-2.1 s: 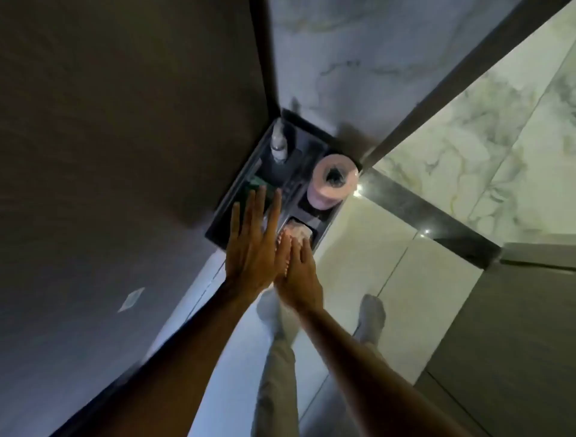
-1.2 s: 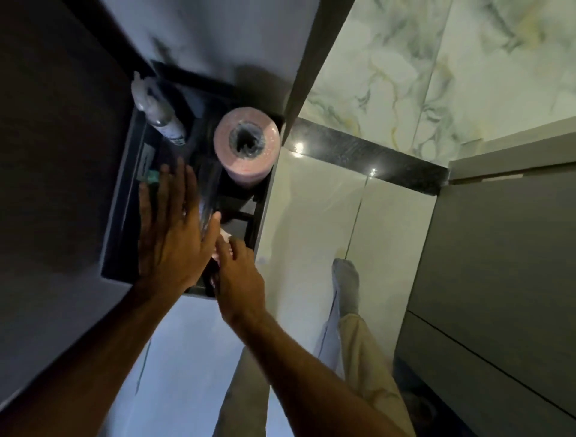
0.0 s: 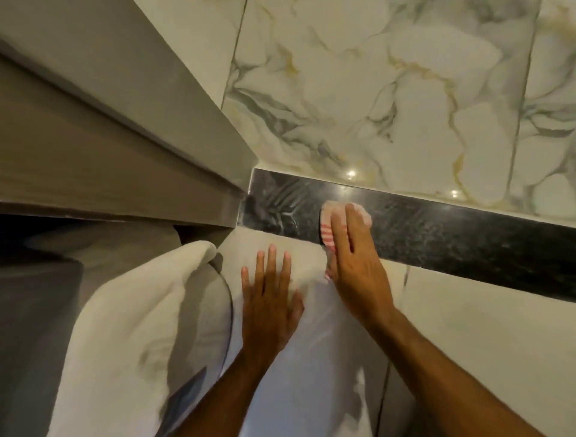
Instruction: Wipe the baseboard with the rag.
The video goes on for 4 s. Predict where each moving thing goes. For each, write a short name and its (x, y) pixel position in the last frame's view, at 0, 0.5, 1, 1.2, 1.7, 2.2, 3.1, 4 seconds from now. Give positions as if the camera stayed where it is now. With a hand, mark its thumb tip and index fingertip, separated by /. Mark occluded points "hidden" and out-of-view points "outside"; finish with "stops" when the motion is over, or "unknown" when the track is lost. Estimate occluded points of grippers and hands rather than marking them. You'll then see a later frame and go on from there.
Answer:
pink and white striped rag: (342, 229) (308, 233) (290, 233) (330, 196) (332, 216) (349, 219) (296, 243) (448, 214)
left hand: (298, 289)/(284, 257) (285, 286)/(268, 257) (277, 284)/(257, 258) (277, 284)/(258, 256) (278, 289)/(259, 256) (277, 286)/(258, 256) (282, 289)/(269, 260) (365, 306)/(363, 268)
right hand: (329, 239)/(341, 207) (310, 258)/(305, 222) (296, 262)/(288, 227) (309, 214)/(326, 179) (318, 242)/(325, 203) (334, 241)/(341, 204) (292, 273)/(290, 238) (425, 235)/(454, 206)

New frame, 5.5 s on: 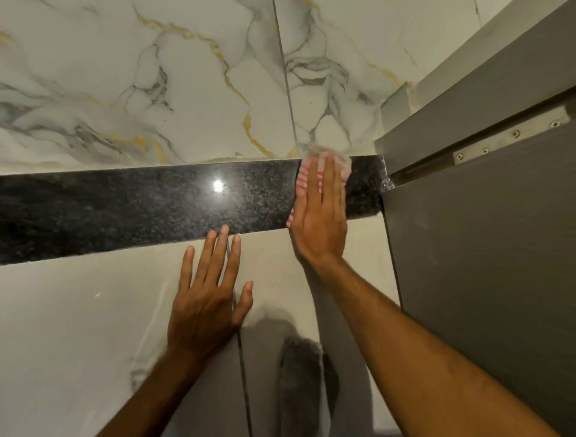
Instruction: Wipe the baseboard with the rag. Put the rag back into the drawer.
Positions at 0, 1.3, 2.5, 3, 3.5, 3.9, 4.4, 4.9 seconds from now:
pink and white striped rag: (320, 176) (172, 244) (46, 203) (6, 198) (14, 204) (81, 218) (147, 284) hidden
left hand: (246, 278)/(231, 235) (107, 311)/(72, 283) (49, 338)/outside (50, 335)/outside (50, 333)/outside (63, 325)/(3, 309) (48, 355)/(3, 318) unknown
right hand: (306, 196)/(324, 159) (173, 280)/(158, 236) (47, 240)/(28, 187) (18, 260)/outside (21, 249)/outside (82, 263)/(68, 213) (138, 326)/(143, 271) unknown

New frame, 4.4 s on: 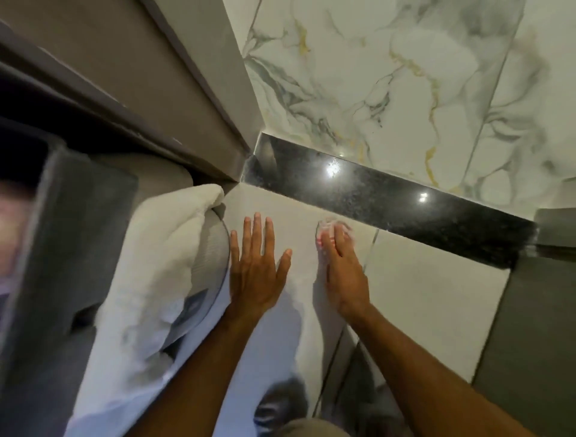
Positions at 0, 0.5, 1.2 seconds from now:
pink and white striped rag: (332, 236) hidden outside

